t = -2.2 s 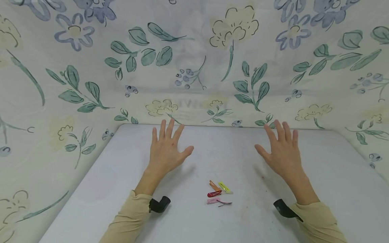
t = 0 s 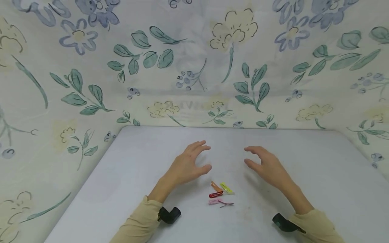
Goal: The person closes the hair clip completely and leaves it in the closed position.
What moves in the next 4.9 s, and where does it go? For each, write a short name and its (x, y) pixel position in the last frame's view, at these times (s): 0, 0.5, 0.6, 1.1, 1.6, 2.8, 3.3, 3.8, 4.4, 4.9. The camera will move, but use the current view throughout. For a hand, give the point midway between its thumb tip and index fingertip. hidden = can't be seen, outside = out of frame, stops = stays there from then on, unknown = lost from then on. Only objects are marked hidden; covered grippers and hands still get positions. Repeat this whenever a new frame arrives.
yellow hair clip: (226, 188) (226, 188) (226, 188) (226, 188) (226, 188) (226, 187) (226, 184) (226, 181) (226, 176) (225, 168)
left hand: (201, 156) (207, 167) (208, 169) (210, 176) (213, 181) (211, 183) (211, 182) (212, 180) (214, 173) (212, 167)
right hand: (235, 154) (225, 164) (224, 167) (219, 178) (218, 183) (219, 187) (218, 185) (218, 182) (219, 177) (218, 168)

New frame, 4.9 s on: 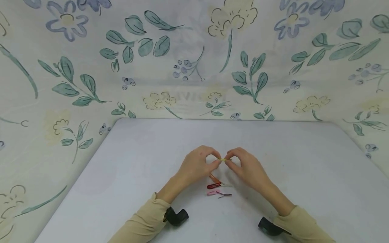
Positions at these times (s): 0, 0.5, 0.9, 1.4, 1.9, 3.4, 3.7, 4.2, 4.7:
yellow hair clip: (222, 160) (217, 147) (213, 142) (210, 140) (214, 144) (215, 148) stops
left hand: (209, 160) (203, 147) (199, 142) (196, 141) (201, 146) stops
right hand: (216, 160) (210, 149) (206, 142) (204, 140) (208, 145) stops

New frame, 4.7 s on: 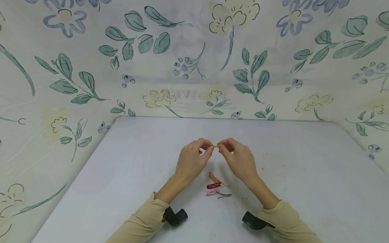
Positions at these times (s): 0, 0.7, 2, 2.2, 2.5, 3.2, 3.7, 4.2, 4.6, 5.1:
yellow hair clip: (216, 146) (217, 145) (215, 139) (214, 139) (215, 136) (213, 149) (213, 154) (213, 154) (213, 155) (213, 158)
left hand: (202, 147) (203, 145) (201, 143) (201, 141) (201, 139) (199, 150) (199, 155) (199, 155) (198, 156) (196, 160)
right hand: (209, 146) (209, 144) (206, 143) (205, 141) (205, 139) (204, 150) (204, 155) (204, 156) (205, 158) (211, 163)

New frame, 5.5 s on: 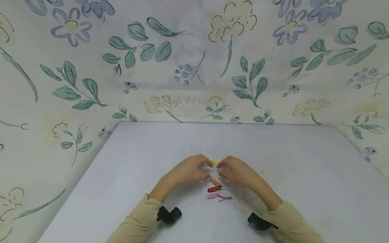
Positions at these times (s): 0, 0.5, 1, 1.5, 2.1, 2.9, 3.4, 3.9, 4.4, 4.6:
orange hair clip: (215, 182) (214, 182) (214, 181) (214, 178) (215, 172) (215, 167) (216, 165) (220, 164) (224, 164) (225, 163)
left hand: (201, 170) (201, 178) (200, 178) (199, 174) (202, 167) (203, 166) (204, 165) (208, 165) (211, 164) (212, 163)
right hand: (208, 172) (207, 180) (207, 181) (207, 181) (207, 176) (209, 170) (209, 165) (214, 165) (217, 164) (218, 163)

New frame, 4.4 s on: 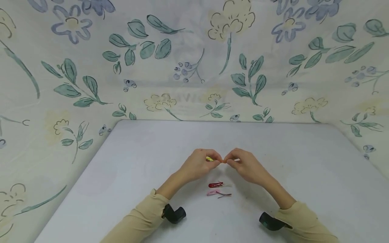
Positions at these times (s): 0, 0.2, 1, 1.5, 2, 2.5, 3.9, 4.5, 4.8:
orange hair clip: (223, 161) (224, 161) (229, 155) (234, 147) (237, 147) (236, 154) (234, 159) stops
left hand: (210, 161) (211, 160) (216, 154) (220, 148) (222, 148) (221, 154) (219, 158) stops
right hand: (216, 161) (217, 160) (222, 155) (226, 148) (229, 147) (229, 154) (227, 158) stops

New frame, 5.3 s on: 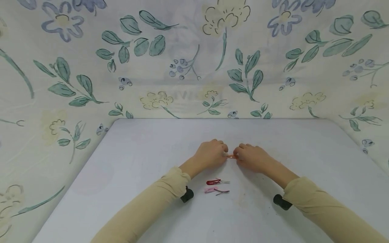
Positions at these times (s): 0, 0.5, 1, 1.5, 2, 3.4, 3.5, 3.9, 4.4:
white hair clip: (225, 182) (225, 182) (225, 182) (225, 182) (223, 182) (228, 177) (228, 176) (226, 170) (221, 169)
left hand: (216, 155) (214, 155) (209, 168) (210, 180) (208, 182) (214, 175) (214, 175) (212, 170) (207, 168)
right hand: (227, 158) (223, 156) (215, 172) (217, 183) (218, 183) (222, 177) (222, 177) (220, 171) (216, 169)

